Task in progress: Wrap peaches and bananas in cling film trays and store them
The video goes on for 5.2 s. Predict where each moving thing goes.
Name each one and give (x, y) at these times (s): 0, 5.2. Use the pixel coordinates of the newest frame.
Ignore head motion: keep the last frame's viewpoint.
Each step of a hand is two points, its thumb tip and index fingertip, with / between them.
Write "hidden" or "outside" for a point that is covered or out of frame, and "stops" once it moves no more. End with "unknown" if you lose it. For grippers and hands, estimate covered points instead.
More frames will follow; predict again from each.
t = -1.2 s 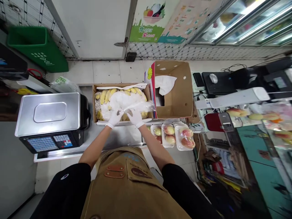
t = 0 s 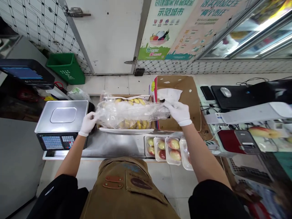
left hand: (98, 118)/(96, 118) (126, 122)/(130, 120)
right hand: (166, 104)/(169, 109) (132, 120)/(129, 118)

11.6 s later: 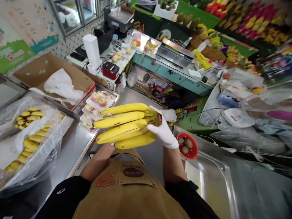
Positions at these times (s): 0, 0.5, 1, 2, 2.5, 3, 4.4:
large bunch of bananas: (127, 125) (156, 97) (163, 65) (175, 44) (167, 43) (161, 42) (156, 46)
pale yellow peach: hidden (152, 43) (152, 43) (151, 49) (152, 41) hidden (150, 43)
film-wrapped bananas: (151, 46) (151, 46) (151, 46) (151, 46) (151, 46) (159, 31) (129, 40)
right hand: (147, 121)/(146, 110) (171, 86)/(165, 89) (179, 55)/(178, 49) (182, 41)/(182, 35) (174, 39)/(175, 32) (168, 39)/(167, 34) (160, 41)/(160, 43)

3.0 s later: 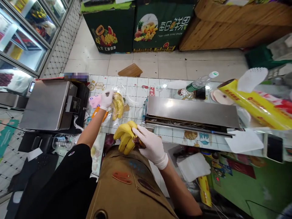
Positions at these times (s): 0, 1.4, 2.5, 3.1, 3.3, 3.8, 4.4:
large bunch of bananas: (127, 137) (125, 119) (125, 119) (126, 119) (125, 119) (125, 119) (128, 121)
film-wrapped bananas: (118, 105) (62, 175) (56, 169) stops
left hand: (112, 88)/(112, 94) (46, 168)/(51, 171) (131, 106)/(132, 105) (131, 105)/(131, 104) (130, 106)/(131, 104) (127, 105)/(129, 104) (107, 89)/(107, 87)
right hand: (139, 140)/(132, 129) (130, 108)/(131, 105) (131, 106)/(132, 102) (132, 105)/(132, 101) (132, 105)/(133, 101) (131, 104)/(133, 101) (107, 103)/(106, 95)

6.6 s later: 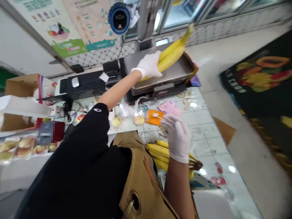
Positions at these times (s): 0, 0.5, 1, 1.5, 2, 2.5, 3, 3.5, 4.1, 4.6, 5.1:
pair of bananas: (168, 57) (160, 68) (160, 68) (175, 84) outside outside outside outside stops
left hand: (161, 74)/(158, 59) (164, 80)/(159, 62) (168, 79)/(165, 59) (190, 95)/(184, 80) outside outside outside outside outside outside outside
right hand: (175, 120)/(169, 117) (178, 131)/(169, 130) (180, 137)/(170, 134) (178, 155)/(173, 144) outside outside outside outside outside outside outside

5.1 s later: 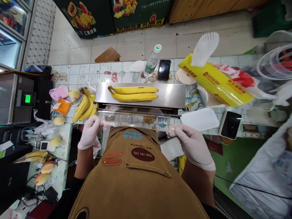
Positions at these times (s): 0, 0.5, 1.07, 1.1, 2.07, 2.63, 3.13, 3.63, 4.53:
pair of bananas: (134, 94) (134, 94) (134, 94) (134, 94) (134, 95) (129, 99) (128, 100) (128, 98) (134, 96)
sheet of cling film: (135, 122) (137, 106) (138, 65) (138, 66) (134, 93) (130, 98) (128, 99) (129, 98) (134, 96)
left hand: (100, 119)/(100, 125) (75, 94)/(85, 101) (114, 64)/(112, 72) (115, 65)/(113, 73) (117, 98)/(116, 90) (114, 98)/(117, 94) unknown
right hand: (174, 127)/(172, 135) (210, 106)/(202, 122) (181, 53)/(171, 67) (177, 54)/(169, 67) (152, 88)/(149, 88) (150, 107)/(148, 93) (151, 107)/(149, 97) (151, 110)/(151, 100) (152, 103)/(153, 90)

